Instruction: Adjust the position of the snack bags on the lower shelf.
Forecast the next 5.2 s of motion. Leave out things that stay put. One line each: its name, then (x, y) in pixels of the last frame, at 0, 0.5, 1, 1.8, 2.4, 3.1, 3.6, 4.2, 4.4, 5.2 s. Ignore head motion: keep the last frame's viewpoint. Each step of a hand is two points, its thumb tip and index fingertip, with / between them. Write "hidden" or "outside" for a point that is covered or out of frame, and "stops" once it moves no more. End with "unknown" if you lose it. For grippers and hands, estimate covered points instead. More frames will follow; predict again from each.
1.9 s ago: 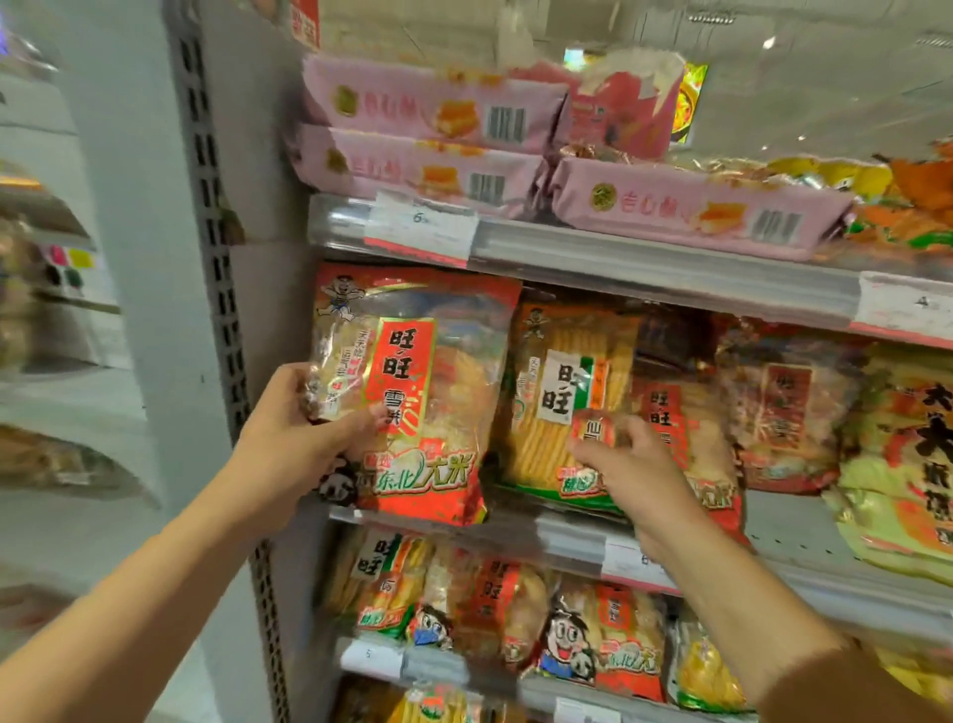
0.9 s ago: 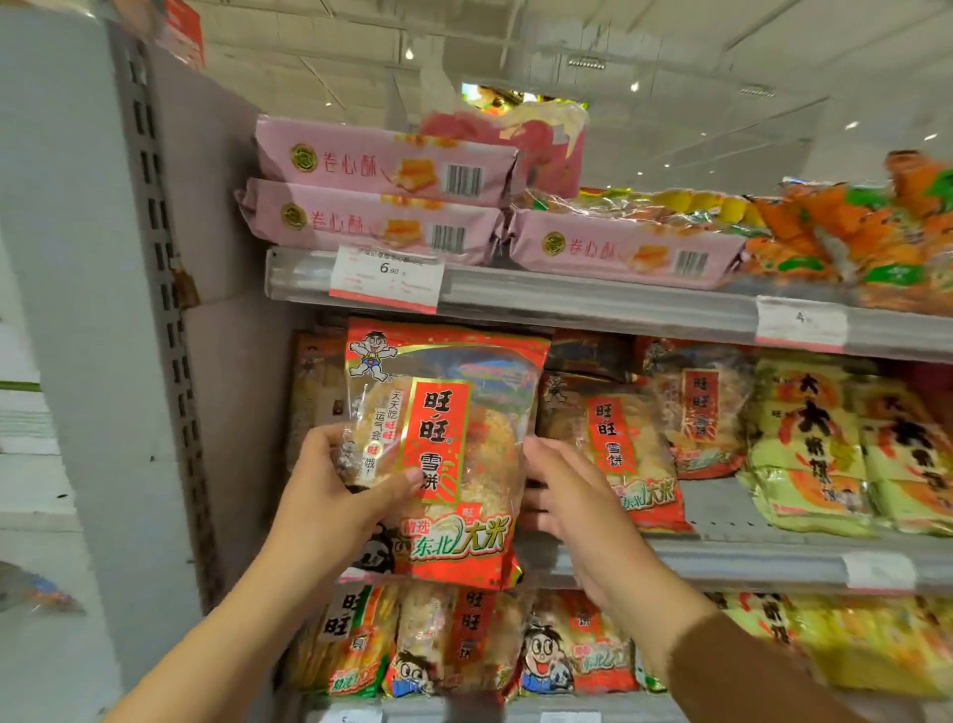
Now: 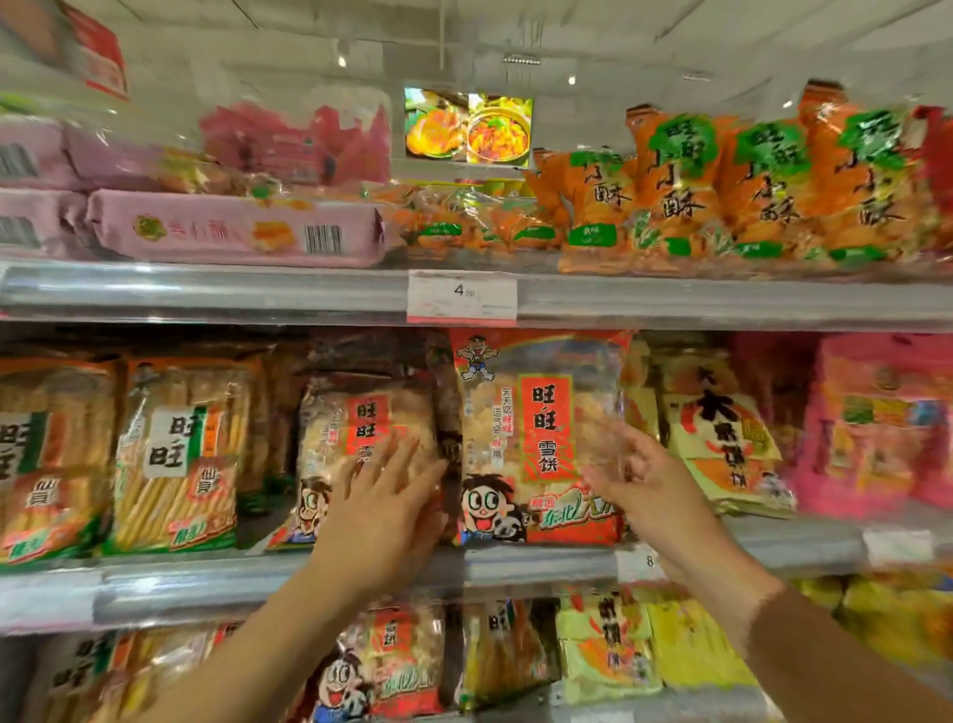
red and clear snow cracker bag: (541, 440) (495, 440) stops
red and clear snow cracker bag: (210, 675) (210, 675) (210, 675) (210, 675) (210, 675) (225, 662) (226, 663) outside outside outside
small yellow senbei stick bag: (503, 648) (503, 648) (503, 648) (503, 648) (503, 648) (492, 633) (503, 630) (481, 660) (400, 705) (234, 646)
left hand: (444, 510)/(442, 457) (420, 498)/(415, 436) (417, 486)/(409, 459) (410, 575)/(398, 523) outside/(337, 661) (249, 706)/(166, 674) (238, 681)/(180, 675) outside outside outside
right hand: (576, 476)/(601, 418) (525, 466)/(555, 416) (515, 477)/(556, 415) (490, 608)/(504, 537) (477, 650)/(510, 569) (471, 692)/(504, 666) (484, 647)/(542, 622) (461, 701)/(499, 691) outside (234, 709)/(259, 691)

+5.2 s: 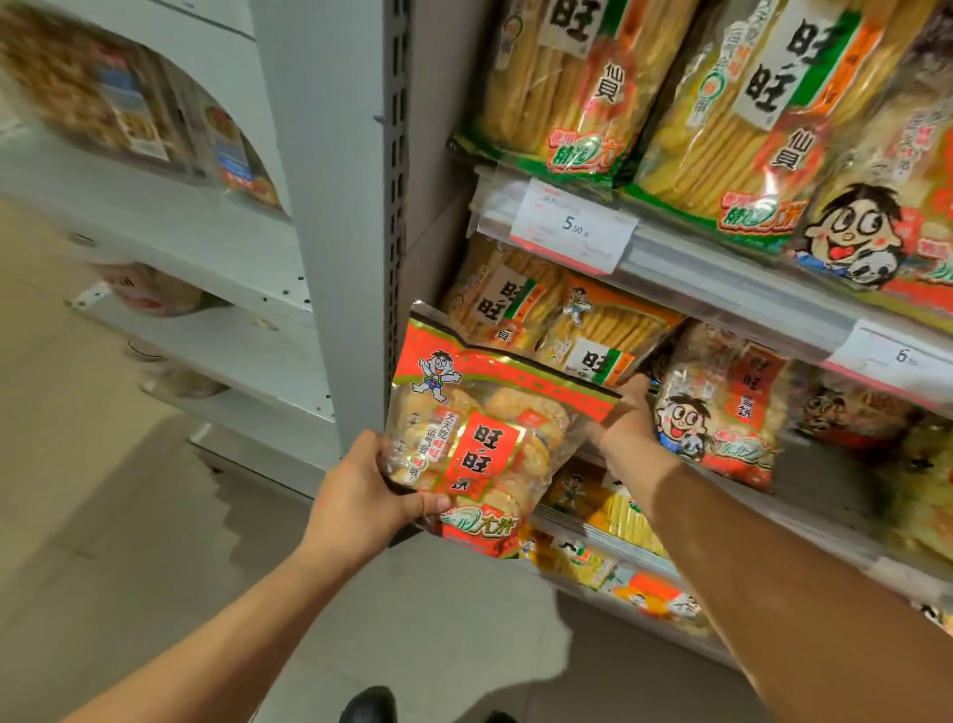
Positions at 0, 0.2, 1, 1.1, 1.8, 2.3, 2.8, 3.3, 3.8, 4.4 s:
red and clear snow cracker bag: (484, 440) (506, 436) outside outside (894, 476) (844, 478) (840, 476) (831, 467) stops
left hand: (451, 506)/(398, 468) (475, 502)/(420, 462) (927, 624)/(893, 574) (946, 619)/(908, 564) (832, 483)/(857, 433) (800, 480)/(792, 437) (788, 497)/(793, 454) (916, 594)/(944, 577) (943, 606)/outside (944, 613)/outside
right hand: (593, 397)/(612, 393) (608, 412)/(619, 394) outside outside (933, 467)/(937, 474) (887, 479)/(897, 473) (879, 504)/(895, 473) outside outside outside

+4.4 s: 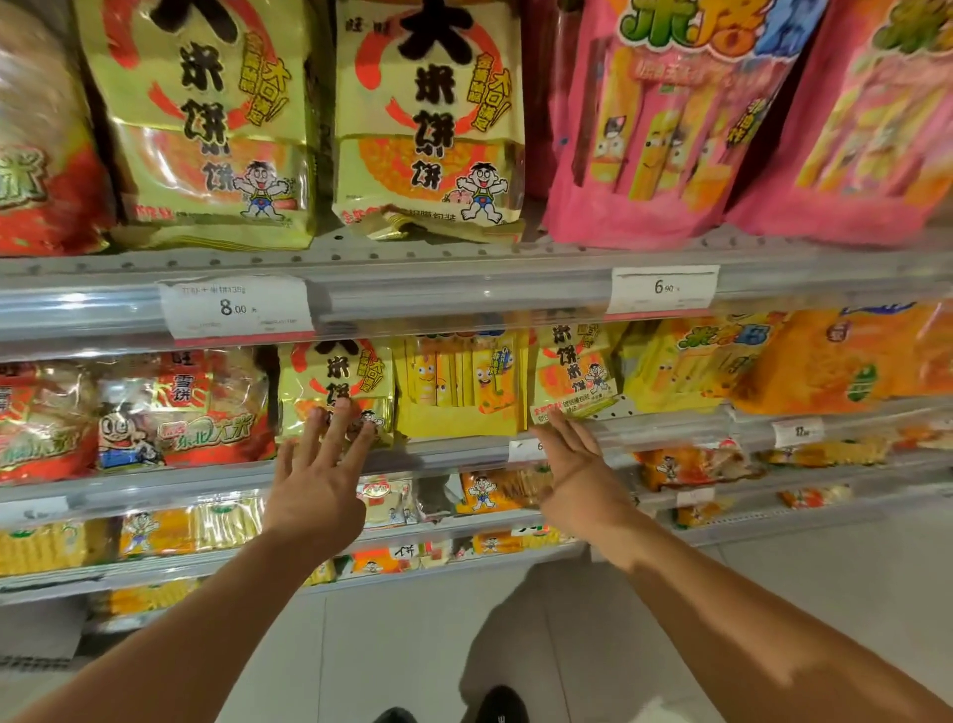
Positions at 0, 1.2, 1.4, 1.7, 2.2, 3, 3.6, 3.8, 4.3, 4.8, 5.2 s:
yellow rice roll snack bag: (462, 385) (474, 384) (484, 383) (438, 405) (264, 464) (299, 440) (593, 403) (601, 386) (585, 361) stops
pale green rice cracker bag: (575, 370) (564, 372) (558, 371) (551, 361) (457, 363) (457, 366) (450, 377) stops
left hand: (348, 491)/(362, 412) (491, 406)/(425, 399) (494, 413)/(434, 405) (464, 462)/(407, 457) (318, 552)/(247, 531) (331, 525)/(277, 492) (610, 460)/(543, 424) (597, 425)/(567, 418) (561, 385)/(540, 371) (555, 378)/(541, 367) (559, 379)/(532, 359)
right hand: (540, 485)/(531, 420) (568, 374)/(607, 349) (560, 373)/(598, 352) (558, 368)/(583, 354) (463, 392)/(487, 386) (483, 386)/(523, 356) (635, 429)/(639, 418) (645, 397)/(644, 377) (620, 362)/(637, 366) (604, 383)/(619, 386) (608, 388)/(612, 397)

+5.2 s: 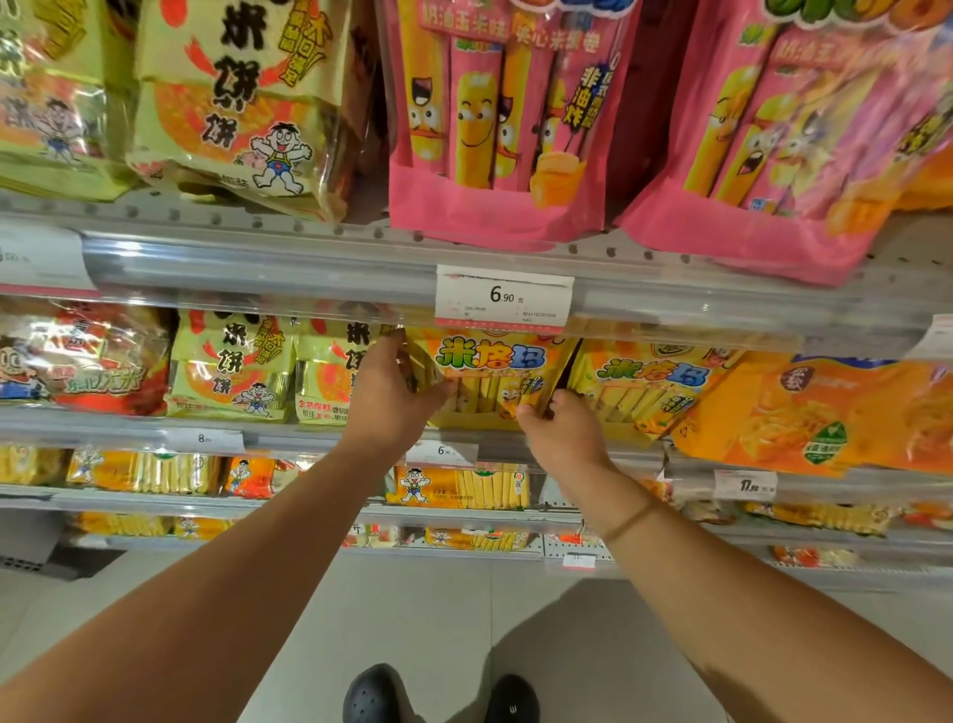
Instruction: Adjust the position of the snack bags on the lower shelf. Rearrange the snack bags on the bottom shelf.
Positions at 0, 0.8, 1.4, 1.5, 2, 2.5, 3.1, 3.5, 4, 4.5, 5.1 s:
large orange-red snow cracker pack: (265, 477) (265, 477) (265, 477) (265, 477) (265, 477) (295, 437) (298, 435) (296, 435) (273, 496) (245, 689) outside
left hand: (452, 382)/(426, 357) (156, 511)/(151, 444) (117, 506)/(135, 425) (117, 506)/(129, 424) (209, 524)/(210, 498) (257, 472)/(241, 468) (261, 479)/(242, 466) (257, 473)/(239, 446) (225, 523)/(225, 496) outside/(194, 632) outside
right hand: (521, 401)/(527, 411) (278, 489)/(272, 438) (264, 509)/(270, 427) (267, 508)/(272, 428) (294, 536)/(317, 485) (313, 470)/(361, 455) (327, 468)/(351, 458) (312, 454)/(337, 439) (293, 528)/(335, 493) outside outside

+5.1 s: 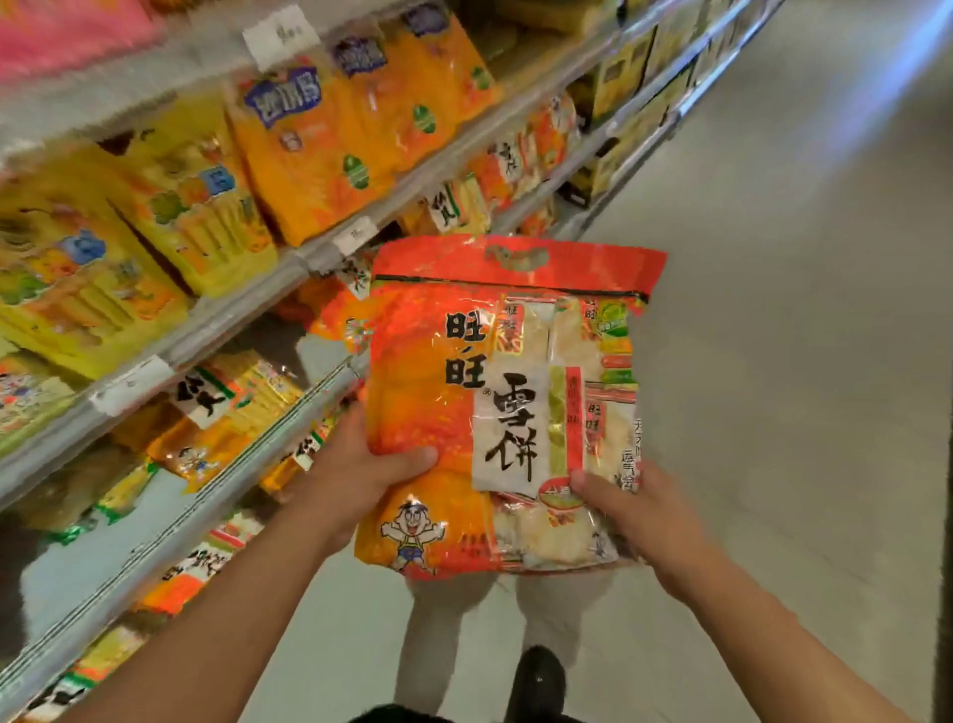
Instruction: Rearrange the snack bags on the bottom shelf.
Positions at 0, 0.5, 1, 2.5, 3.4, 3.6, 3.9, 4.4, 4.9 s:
large orange-red snow cracker pack: (506, 414) (630, 230) (630, 113) (557, 206) (541, 219) (510, 213) (475, 201) (453, 196) (456, 193)
large golden senbei stick pack: (447, 212) (447, 212) (447, 212) (449, 197) (469, 244) (467, 267) (486, 269) (506, 276) (520, 262)
left hand: (448, 456)/(406, 398) (574, 289)/(525, 267) (595, 167)/(549, 175) (442, 225)/(410, 241) (464, 276)/(443, 291) (468, 301)/(449, 316) (493, 303)/(478, 314) (518, 305)/(507, 319) (534, 293)/(522, 308)
right hand: (568, 477)/(571, 458) (656, 303)/(654, 300) (653, 180)/(653, 184) (584, 223)/(575, 226) (577, 226)/(562, 228) (545, 223)/(535, 225) (499, 201)/(495, 199) (470, 198)/(462, 197) (468, 194)/(462, 196)

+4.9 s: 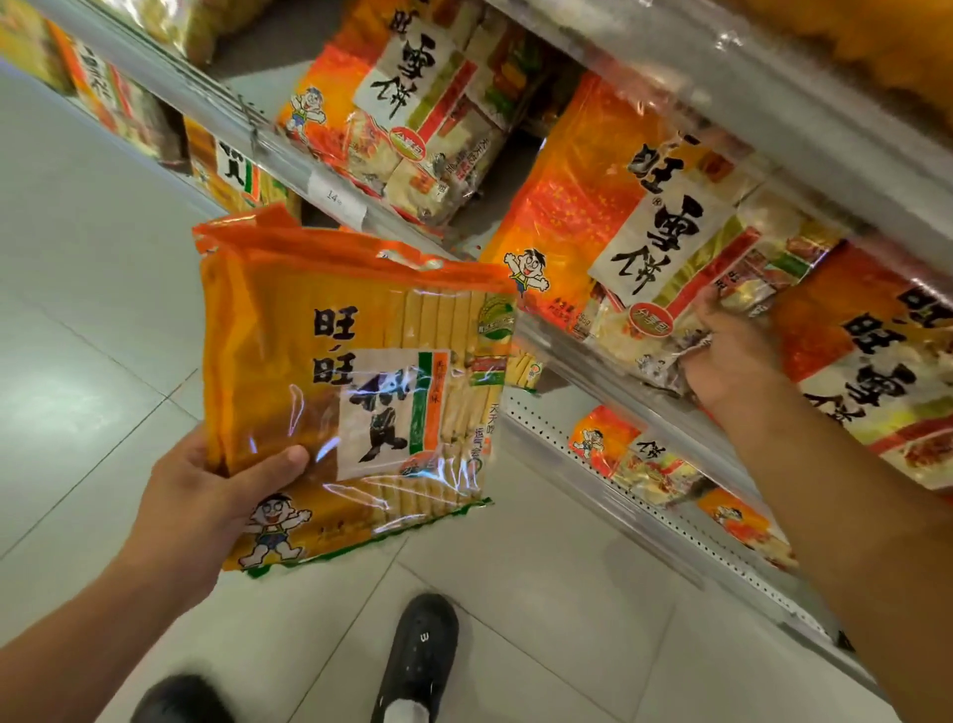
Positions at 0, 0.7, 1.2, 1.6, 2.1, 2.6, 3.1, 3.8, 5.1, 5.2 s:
large orange-red snow cracker pack: (655, 231) (646, 218) (618, 231) (618, 231) (618, 231) hidden hidden hidden hidden hidden
large golden senbei stick pack: (360, 395) (399, 396) (400, 377) (184, 282) outside outside outside outside outside outside
left hand: (297, 452)/(280, 423) (355, 448)/(327, 418) (339, 446)/(331, 400) outside/(59, 318) unknown
right hand: (688, 285)/(700, 290) (648, 292)/(665, 297) (637, 316)/(674, 334) (357, 358)/(380, 317) outside outside outside outside outside outside

